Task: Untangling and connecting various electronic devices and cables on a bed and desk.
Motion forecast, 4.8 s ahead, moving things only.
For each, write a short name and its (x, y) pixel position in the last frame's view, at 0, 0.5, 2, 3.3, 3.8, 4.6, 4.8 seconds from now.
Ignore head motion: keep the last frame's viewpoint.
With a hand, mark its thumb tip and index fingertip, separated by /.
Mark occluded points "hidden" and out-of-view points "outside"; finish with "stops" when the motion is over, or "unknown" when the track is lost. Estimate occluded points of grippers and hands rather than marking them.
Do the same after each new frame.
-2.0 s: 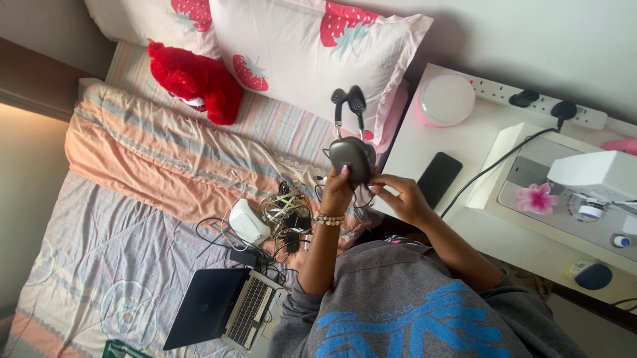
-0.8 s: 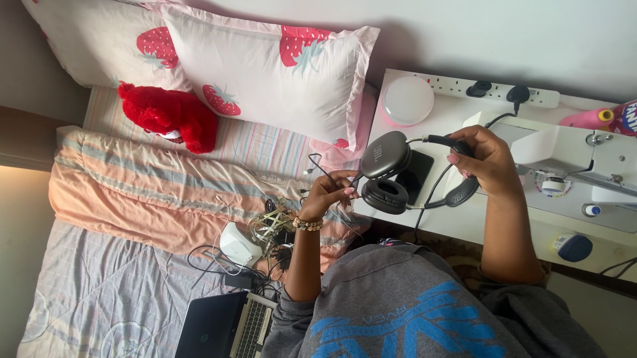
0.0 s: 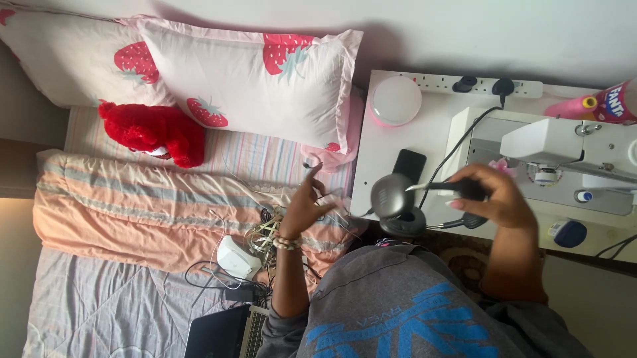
black JBL headphones: (423, 204) (371, 217) (303, 210) (393, 221) (385, 199) (391, 186) (395, 186)
thin black headphone charging cable: (333, 197) hidden (372, 174) (409, 129) (412, 131) stops
left hand: (342, 203)/(321, 165) (371, 226)/(364, 220) (276, 233)/(285, 230) (364, 235)/(372, 229) (361, 226)/(370, 212) (368, 214)/(376, 202) (372, 215)/(377, 202)
right hand: (455, 205)/(456, 183) (375, 196)/(372, 192) (426, 165)/(420, 156) (481, 79)/(484, 75) (478, 82)/(480, 77) (476, 84)/(477, 80) (476, 83)/(476, 81)

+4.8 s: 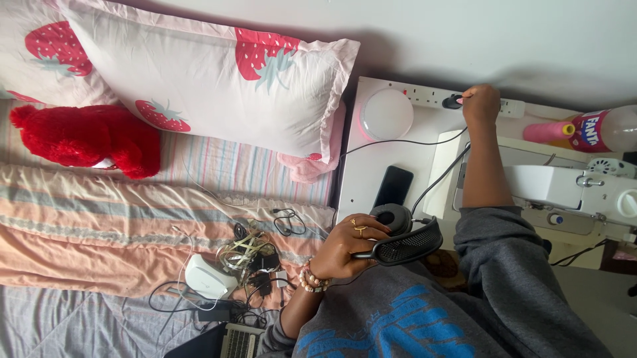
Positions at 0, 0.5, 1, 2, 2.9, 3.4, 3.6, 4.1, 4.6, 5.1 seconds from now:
black JBL headphones: (400, 235) (396, 224) (388, 226) (381, 195) (387, 201) (379, 192) (383, 191) (387, 190) (389, 196) (389, 197)
thin black headphone charging cable: (396, 141) (380, 144) stops
left hand: (376, 265)/(382, 253) (372, 257)/(378, 243) (370, 229)/(370, 218) (377, 203)/(351, 180) (403, 211)/(384, 171) (397, 200)/(372, 167) (391, 199)/(374, 170) (384, 204)/(366, 177) (328, 222)/(316, 211) (297, 247)/(293, 233)
right hand: (463, 97)/(463, 94) (442, 155)/(415, 139) (442, 264)/(429, 221) (418, 182)/(419, 170) (431, 186)/(432, 173) (418, 175)/(417, 161) (418, 174)/(418, 161) (396, 200)/(417, 179) (351, 228)/(352, 213) (325, 261)/(320, 250)

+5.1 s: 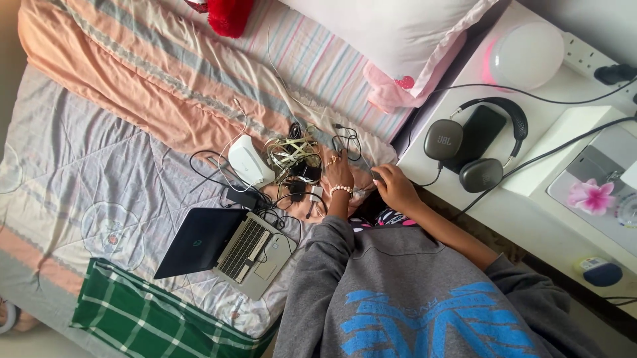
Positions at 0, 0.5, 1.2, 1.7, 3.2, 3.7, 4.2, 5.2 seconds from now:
short black USB cable: (346, 142) (387, 154) (432, 164) (399, 132) (401, 168) (365, 182) (331, 225) (348, 238)
left hand: (342, 165)/(345, 149) (377, 153)/(376, 151) (415, 155)/(412, 158) (341, 135)/(353, 138) (373, 176)/(397, 167) (345, 187)/(367, 183) (329, 224)/(341, 215) (349, 238)/(368, 234)
right hand: (375, 181)/(374, 169) (409, 159)/(402, 147) (472, 163)/(462, 171) (498, 158)/(507, 163) (427, 153)/(421, 134) (384, 172)/(376, 157) (336, 252)/(324, 240) (358, 237)/(360, 232)

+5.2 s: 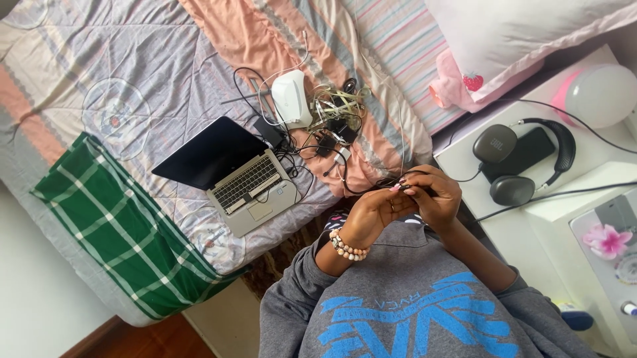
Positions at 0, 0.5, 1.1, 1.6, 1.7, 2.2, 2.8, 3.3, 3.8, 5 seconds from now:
short black USB cable: (396, 183) (383, 157) (385, 110) stops
black plug adapter with thin cord: (343, 131) (343, 131) (343, 131) (343, 131) (343, 131) (343, 131) (343, 130) (354, 127) (360, 132) hidden
white charger with white cable: (342, 155) (342, 155) (342, 155) (342, 155) (342, 155) (342, 155) (342, 155) (342, 155) hidden (341, 139)
left hand: (391, 188)/(410, 190) (380, 161)/(387, 159) (361, 160)/(366, 155) (295, 149)/(296, 143) (282, 147)/(284, 140) (236, 146)/(237, 138) (321, 199)/(327, 194) (327, 187)/(334, 183) (326, 175)/(340, 169) (333, 221)/(332, 228)
right hand: (407, 186)/(410, 182) (380, 171)/(380, 147) (380, 120)/(383, 103) (322, 213)/(323, 205) (309, 224)/(311, 206) (313, 273)/(315, 270) (346, 140)/(349, 124) (353, 138)/(360, 127) (368, 139)/(363, 125) (343, 145)/(334, 154)

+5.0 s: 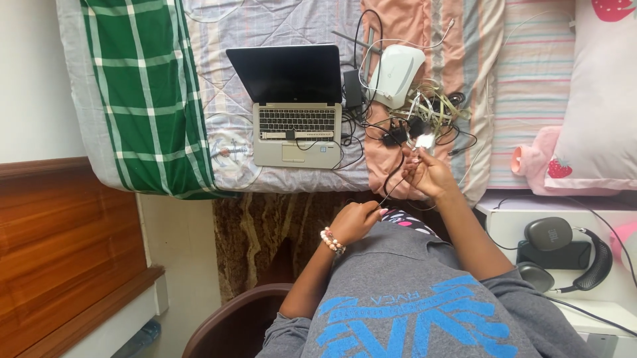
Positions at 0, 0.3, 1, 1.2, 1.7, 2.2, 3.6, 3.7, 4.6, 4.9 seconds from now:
black plug adapter with thin cord: hidden hidden (352, 201) (354, 203) (355, 202) hidden hidden hidden (370, 172) (370, 172)
white charger with white cable: (425, 142) (447, 140) (441, 155) (438, 154) (425, 157) hidden (419, 189) stops
black laptop power brick with cord: (352, 88) (352, 88) (352, 88) (352, 88) (352, 88) (352, 88) (529, 173) (515, 161) (502, 103) (495, 102)
left hand: (385, 211)/(375, 215) (365, 209)/(361, 209) (350, 183)/(352, 182) (347, 183)/(352, 183) (351, 182)/(354, 183) (369, 193)/(365, 203) (392, 179)/(391, 175) (393, 169)/(396, 172) (349, 154)/(354, 158) (312, 170)/(318, 169)
right hand: (421, 147)/(407, 150) (435, 144)/(431, 137) (437, 153)/(436, 147) (436, 151)/(433, 147) (420, 155)/(417, 157) (391, 156)/(400, 142) outside outside (493, 133)/(504, 131) (433, 108)/(428, 94)

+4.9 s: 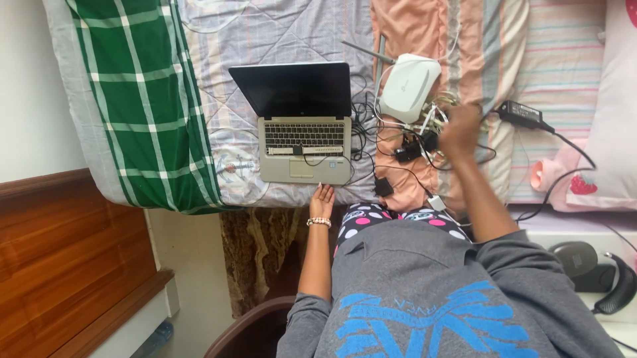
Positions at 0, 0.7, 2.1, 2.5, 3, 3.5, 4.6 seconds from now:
open silver laptop: (300, 119) (300, 113) (256, 146) (255, 151) (253, 157) stops
smartwatch with pale strap: (298, 150) (297, 132) (244, 147) (243, 151) (241, 157) stops
black power adapter with long tangled cord: (407, 152) hidden (405, 140) (434, 80) (471, 146) (484, 158) (435, 157)
left hand: (320, 183)/(326, 181) (304, 171)/(310, 166) (284, 192)/(283, 184) (280, 192)/(284, 191) (449, 159)/(434, 105) (479, 122)/(482, 126) (427, 102)/(441, 118)
right hand: (450, 123)/(445, 108) (360, 128)/(361, 119) (400, 80)/(408, 82) (520, 73)/(501, 84) (627, 115)/(574, 134) outside/(606, 137) (436, 180)/(433, 154)

